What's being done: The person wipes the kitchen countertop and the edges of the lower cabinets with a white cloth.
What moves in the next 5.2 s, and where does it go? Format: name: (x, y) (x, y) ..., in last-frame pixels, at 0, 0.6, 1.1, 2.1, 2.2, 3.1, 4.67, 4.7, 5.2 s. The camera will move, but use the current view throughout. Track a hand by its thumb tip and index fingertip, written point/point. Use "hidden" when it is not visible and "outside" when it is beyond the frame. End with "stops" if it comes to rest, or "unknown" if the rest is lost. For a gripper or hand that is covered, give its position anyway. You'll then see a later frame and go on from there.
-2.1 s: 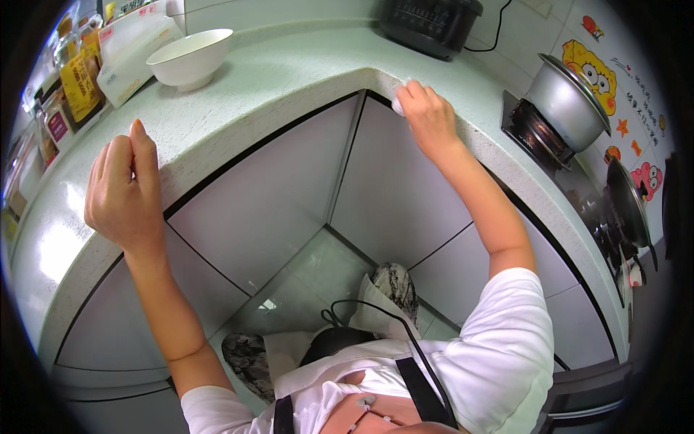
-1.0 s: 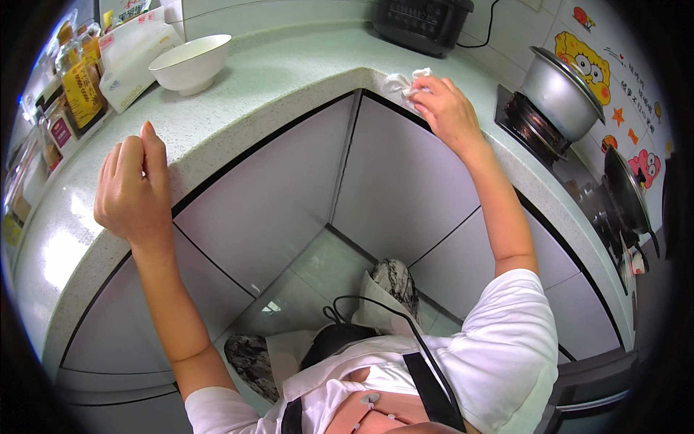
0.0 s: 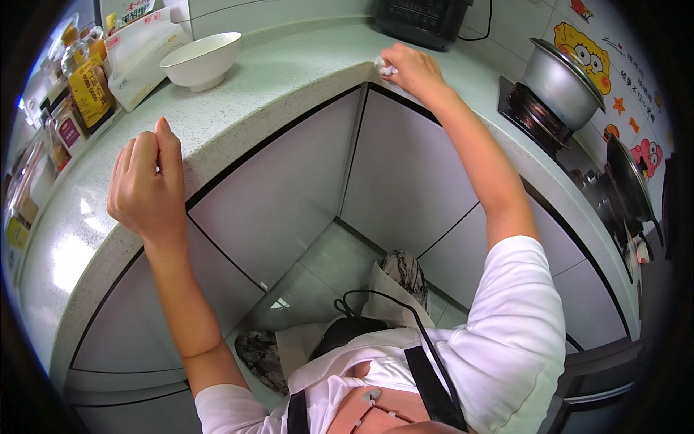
crumpled white cloth: (385, 68) (383, 60) (405, 78) (364, 63) (362, 60) (363, 65) (396, 91) (405, 95) (389, 76)
left hand: (166, 118)/(160, 158) (170, 120)/(162, 161) (166, 118)/(160, 158) (160, 125)/(157, 166) (160, 123)/(157, 165) (309, 69)/(293, 92) (325, 70)/(314, 89) (327, 70)/(317, 90) (317, 77)/(319, 84)
right hand: (390, 72)/(391, 68) (379, 65)/(384, 55) (415, 85)/(413, 76) (375, 61)/(370, 61) (376, 60)/(371, 60) (353, 78)/(361, 68) (416, 102)/(410, 97) (425, 109)/(419, 103) (403, 86)/(398, 82)

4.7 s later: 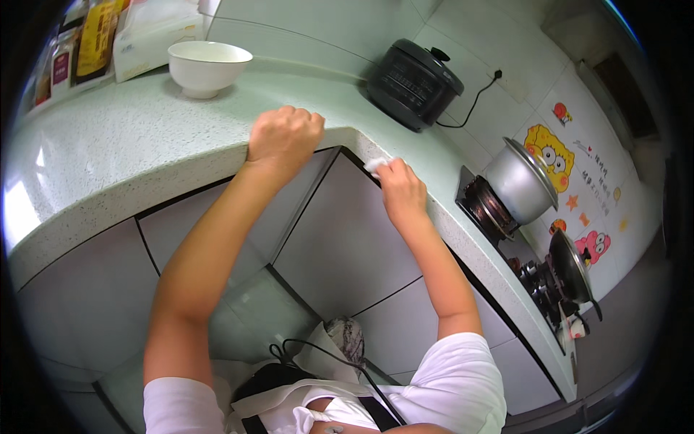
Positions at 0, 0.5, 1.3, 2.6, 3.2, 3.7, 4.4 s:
crumpled white cloth: (375, 166) (365, 144) (388, 162) (349, 120) (342, 134) (292, 158) (377, 173)
left hand: (314, 121)/(299, 138) (303, 124)/(303, 133) (320, 133)/(316, 136) (308, 131)/(306, 136) (284, 121)/(264, 139) (288, 119)/(267, 135) (296, 122)/(275, 141)
right hand: (389, 184)/(385, 177) (375, 156)/(372, 152) (389, 175)/(386, 173) (354, 129)/(352, 116) (346, 139)/(350, 130) (300, 162)/(298, 157) (381, 186)/(378, 183)

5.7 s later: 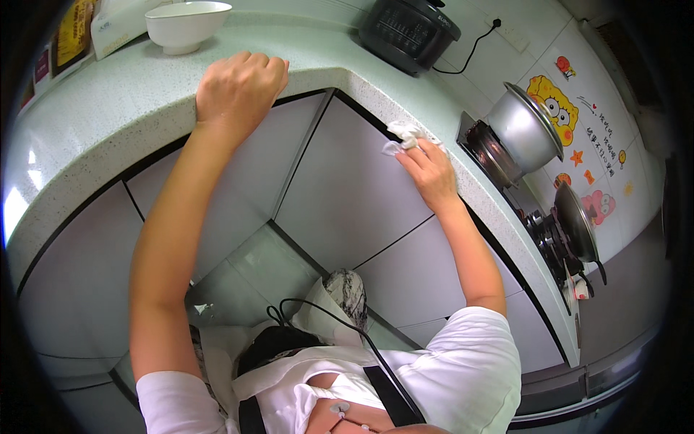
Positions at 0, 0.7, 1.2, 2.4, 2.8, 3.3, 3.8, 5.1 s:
crumpled white cloth: (404, 136) (396, 126) (401, 125) (447, 155) (433, 143) (418, 117) (364, 79) (401, 148)
right hand: (408, 162)/(404, 156) (397, 137)/(401, 130) (405, 137)/(403, 135) (439, 153)/(448, 148) (434, 138)/(435, 134) (411, 135)/(410, 134) (346, 93)/(348, 96) (390, 104)/(403, 103)

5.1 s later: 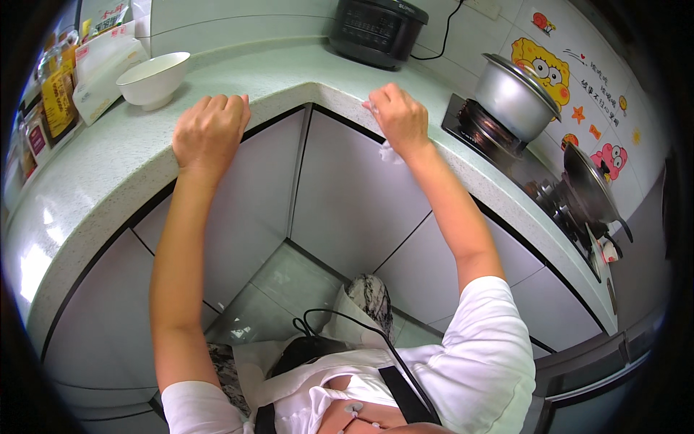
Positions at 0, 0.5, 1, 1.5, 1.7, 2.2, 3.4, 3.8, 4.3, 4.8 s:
crumpled white cloth: (386, 146) (429, 61) (419, 116) (436, 136) (450, 160) (401, 136) (381, 111) (315, 89) (269, 112) (290, 109)
left hand: (244, 98)/(227, 120) (247, 96)/(229, 118) (246, 97)/(229, 120) (246, 98)/(228, 123) (245, 98)/(227, 123) (246, 99)/(228, 123) (250, 101)/(234, 124) (247, 99)/(232, 123) (234, 99)/(215, 125) (61, 189)/(73, 224)
right hand: (366, 105)/(378, 102) (402, 73)/(406, 67) (427, 101)/(429, 109) (451, 153)/(445, 139) (466, 180)/(458, 166) (408, 148)/(403, 138) (390, 125)/(379, 115) (325, 99)/(318, 74) (261, 124)/(260, 103) (288, 122)/(295, 104)

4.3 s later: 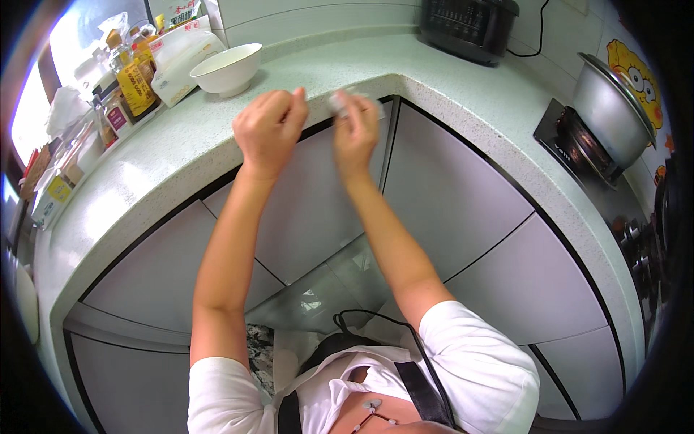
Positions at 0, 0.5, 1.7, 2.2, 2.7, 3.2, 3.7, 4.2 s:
crumpled white cloth: (347, 104) (370, 102) (319, 113) (268, 143) (282, 128) (346, 101) (306, 114) (257, 146)
left hand: (301, 93)/(283, 117) (138, 164)/(147, 191) (152, 158)/(153, 190) (171, 150)/(168, 185) stops
right hand: (340, 115)/(337, 95) (369, 115)/(374, 97) (313, 121)/(322, 102) (243, 146)/(249, 151) (275, 136)/(280, 138) (343, 96)/(350, 103) (305, 115)/(311, 119) (246, 151)/(252, 155)

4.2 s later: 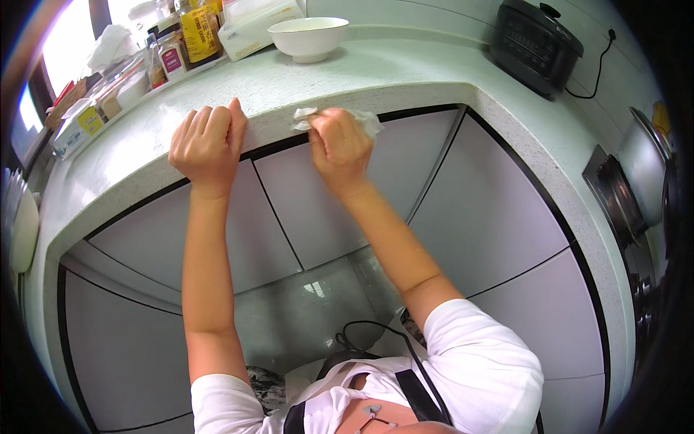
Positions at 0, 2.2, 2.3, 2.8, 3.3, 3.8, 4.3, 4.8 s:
crumpled white cloth: (325, 117) (325, 123) (365, 108) (336, 115) (409, 103) (417, 95) (387, 86) (387, 85)
right hand: (312, 120)/(318, 125) (333, 124)/(335, 130) (369, 110)/(372, 119) (342, 115)/(347, 122) (401, 98)/(403, 107) (415, 86)/(417, 96) (376, 89)/(380, 92) (381, 84)/(385, 89)

